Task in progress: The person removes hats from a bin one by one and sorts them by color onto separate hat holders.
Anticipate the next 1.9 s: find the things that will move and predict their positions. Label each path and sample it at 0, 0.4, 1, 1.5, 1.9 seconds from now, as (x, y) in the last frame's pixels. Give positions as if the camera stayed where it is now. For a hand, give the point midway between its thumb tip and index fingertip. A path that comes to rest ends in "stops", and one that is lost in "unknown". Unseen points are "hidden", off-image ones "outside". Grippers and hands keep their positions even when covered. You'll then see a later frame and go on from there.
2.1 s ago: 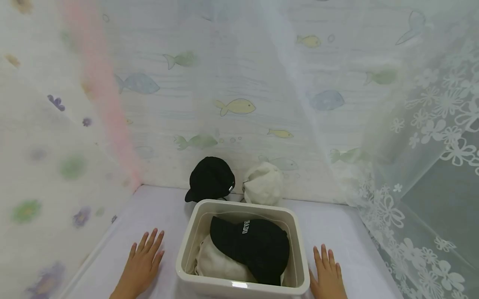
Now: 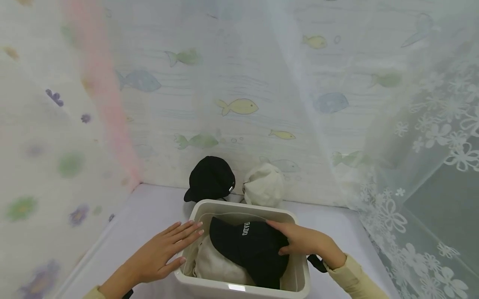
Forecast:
right hand: (270, 236) (267, 235) (264, 228) stops

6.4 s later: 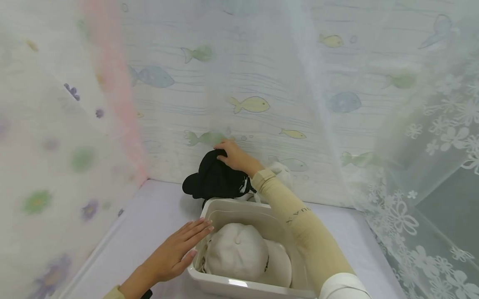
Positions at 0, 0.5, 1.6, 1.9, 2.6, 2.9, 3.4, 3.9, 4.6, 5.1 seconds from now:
left hand: (202, 239) (202, 238) (174, 182) (173, 182) (177, 189) (181, 190) (183, 189) (182, 190) (184, 195) (180, 184)
right hand: (212, 153) (213, 152) (236, 151) (242, 159) (241, 169) (242, 166) (241, 162) (243, 157) (239, 165) (241, 165)

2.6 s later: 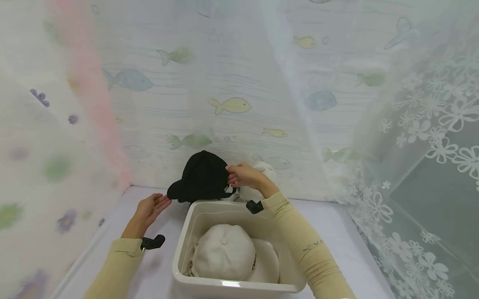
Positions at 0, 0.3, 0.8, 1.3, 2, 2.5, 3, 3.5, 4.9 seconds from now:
left hand: (161, 193) (165, 194) (167, 193) (166, 194) (168, 199) (163, 189) (170, 189) (173, 194) (173, 194)
right hand: (225, 170) (226, 167) (224, 163) (226, 158) (223, 166) (225, 166) (224, 173) (224, 173) (254, 214)

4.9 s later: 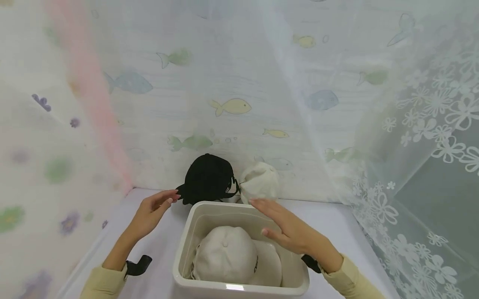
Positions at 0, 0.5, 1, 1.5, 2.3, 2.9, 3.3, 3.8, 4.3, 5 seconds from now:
left hand: (174, 195) (194, 213) (210, 227) (221, 233) (228, 245) stops
right hand: (253, 215) (276, 250) (281, 262) (284, 265) (289, 268) stops

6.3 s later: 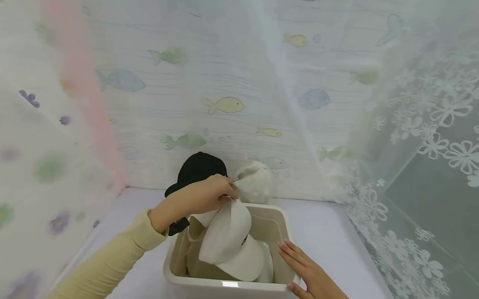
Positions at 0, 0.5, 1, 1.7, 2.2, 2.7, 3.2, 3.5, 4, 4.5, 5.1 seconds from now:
white baseball cap: (228, 233) (235, 208) (252, 184) (260, 158) (266, 174) (260, 185) stops
left hand: (232, 201) (243, 173) (262, 145) (270, 126) (272, 148) (266, 163) (263, 163) (263, 164) (257, 164) (247, 164) (234, 170)
right hand: (281, 265) (280, 265) (280, 264) (279, 264) (281, 264) (281, 264) (280, 264) (279, 263) (278, 260) (292, 206) (279, 190)

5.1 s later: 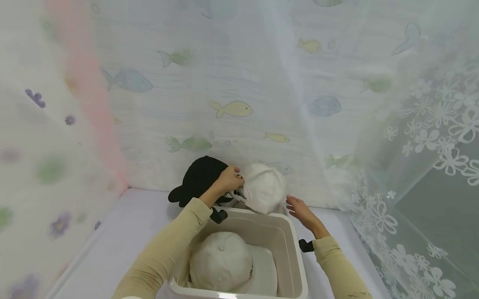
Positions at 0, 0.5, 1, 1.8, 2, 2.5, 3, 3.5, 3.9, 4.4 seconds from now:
left hand: (240, 175) (241, 173) (239, 166) (234, 174) (235, 177) (239, 181) (232, 183) (232, 183) (237, 174) (234, 181)

